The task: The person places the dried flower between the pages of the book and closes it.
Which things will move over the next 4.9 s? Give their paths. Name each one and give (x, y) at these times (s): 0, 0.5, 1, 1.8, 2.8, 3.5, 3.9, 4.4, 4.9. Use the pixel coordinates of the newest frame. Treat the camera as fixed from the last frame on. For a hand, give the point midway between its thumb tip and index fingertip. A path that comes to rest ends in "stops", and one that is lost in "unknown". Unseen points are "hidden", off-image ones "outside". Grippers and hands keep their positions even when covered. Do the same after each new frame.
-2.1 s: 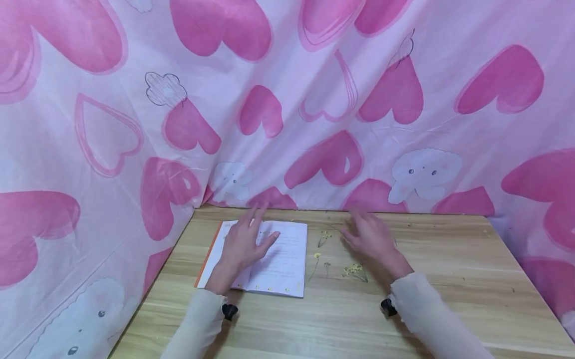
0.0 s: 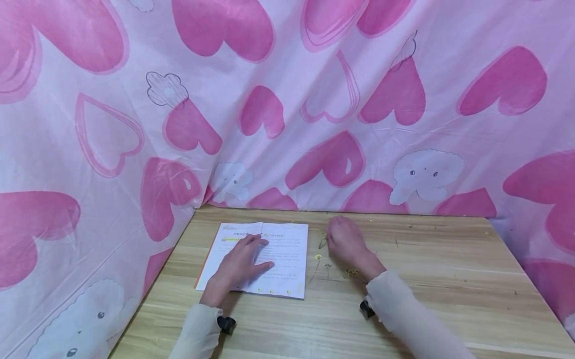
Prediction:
orange dried flower sprig: hidden hidden hidden (276, 250) (284, 250) (284, 250) (284, 250) (275, 246) (268, 239)
left hand: (270, 255) (270, 255) (271, 255) (271, 255) (273, 259) (301, 280) (302, 275) (292, 266) (276, 257)
right hand: (331, 234) (316, 237) (297, 244) (283, 250) (302, 240) (302, 240) (308, 233) (300, 237) (298, 244)

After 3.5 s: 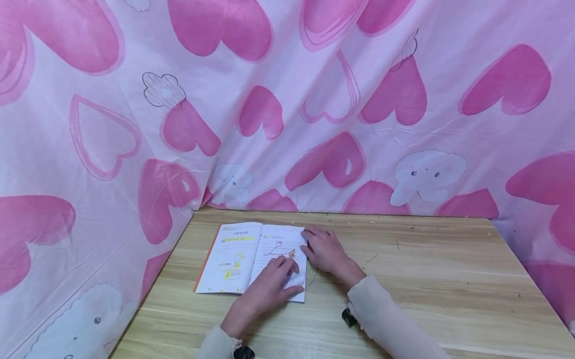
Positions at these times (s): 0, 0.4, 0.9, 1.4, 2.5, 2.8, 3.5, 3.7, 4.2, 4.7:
orange dried flower sprig: (284, 251) (284, 251) (275, 248) (267, 241) hidden hidden hidden hidden hidden hidden
left hand: (301, 283) (302, 277) (292, 269) (275, 260) (216, 259) (219, 268) (248, 263) (264, 260) (268, 257) (268, 257)
right hand: (302, 242) (308, 235) (300, 239) (298, 246) (298, 246) (299, 246) (298, 246) (298, 246) (307, 236) (329, 249)

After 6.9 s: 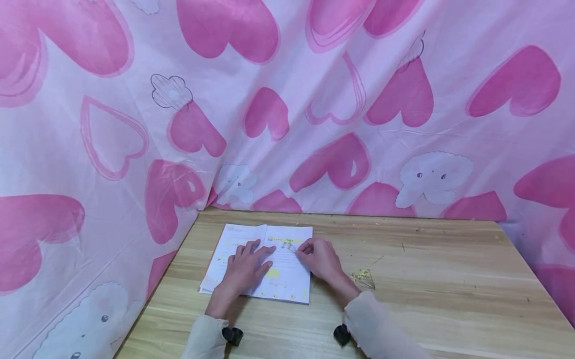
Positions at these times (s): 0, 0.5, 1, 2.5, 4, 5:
branched yellow dried flower sprig: (288, 246) (287, 248) (288, 249) (288, 249) (268, 240) hidden
left hand: (273, 257) (273, 257) (273, 257) (308, 280) (286, 264) (229, 248)
right hand: (298, 255) (293, 257) (308, 243) stops

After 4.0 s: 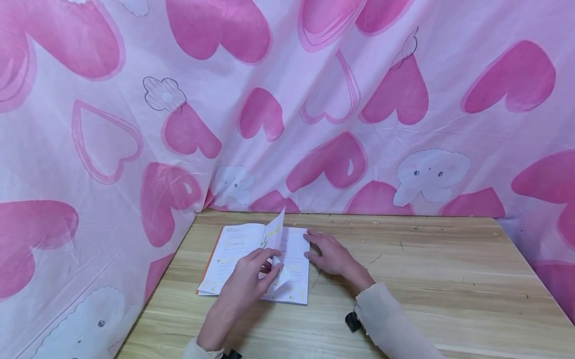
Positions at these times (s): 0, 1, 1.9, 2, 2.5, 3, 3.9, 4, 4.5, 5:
small short-stemmed dried flower: hidden hidden hidden hidden hidden hidden (335, 259) (336, 258) (335, 261) (306, 251)
left hand: (282, 265) (225, 250) (220, 263) (221, 263) (264, 256) (270, 261) stops
right hand: (306, 246) (306, 246) (306, 246) (306, 246) (306, 247) (315, 240) (340, 268) (343, 267) (351, 271) (316, 262)

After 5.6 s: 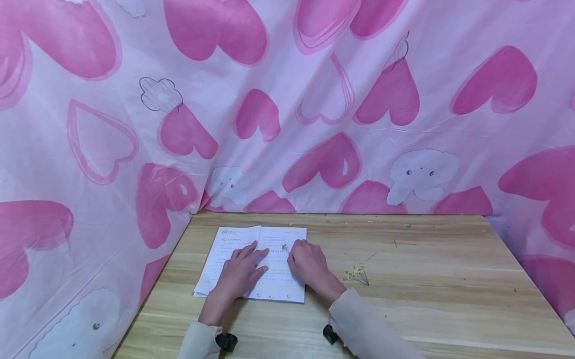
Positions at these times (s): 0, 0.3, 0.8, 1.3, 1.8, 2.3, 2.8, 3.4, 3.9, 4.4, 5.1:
small short-stemmed dried flower: (285, 248) (283, 249) (282, 249) (282, 249) (282, 249) (282, 249) (281, 246) (261, 244) hidden hidden hidden
left hand: (266, 261) (266, 261) (267, 261) (267, 262) (301, 287) (303, 277) (295, 273) (281, 264) (252, 254) (229, 250) (227, 262)
right hand: (293, 258) (288, 259) (300, 244) (302, 246) (303, 246) (303, 246) (308, 241) (301, 247) stops

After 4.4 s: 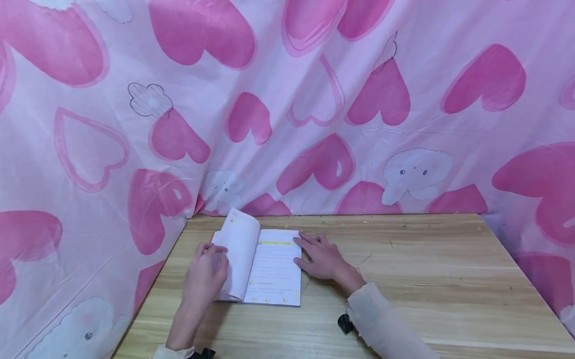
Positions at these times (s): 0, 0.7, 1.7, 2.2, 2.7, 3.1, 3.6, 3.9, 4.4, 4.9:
long-stemmed yellow dried daisy: hidden hidden (313, 262) (312, 257) (312, 258) (297, 258) (274, 254) stops
left hand: (223, 255) (221, 266) (259, 258) (258, 258) (259, 258) (258, 258) (258, 258) (263, 264) stops
right hand: (294, 250) (294, 250) (315, 258) (319, 263) (324, 266) (305, 260) (282, 259) (277, 256) (279, 246) (297, 244)

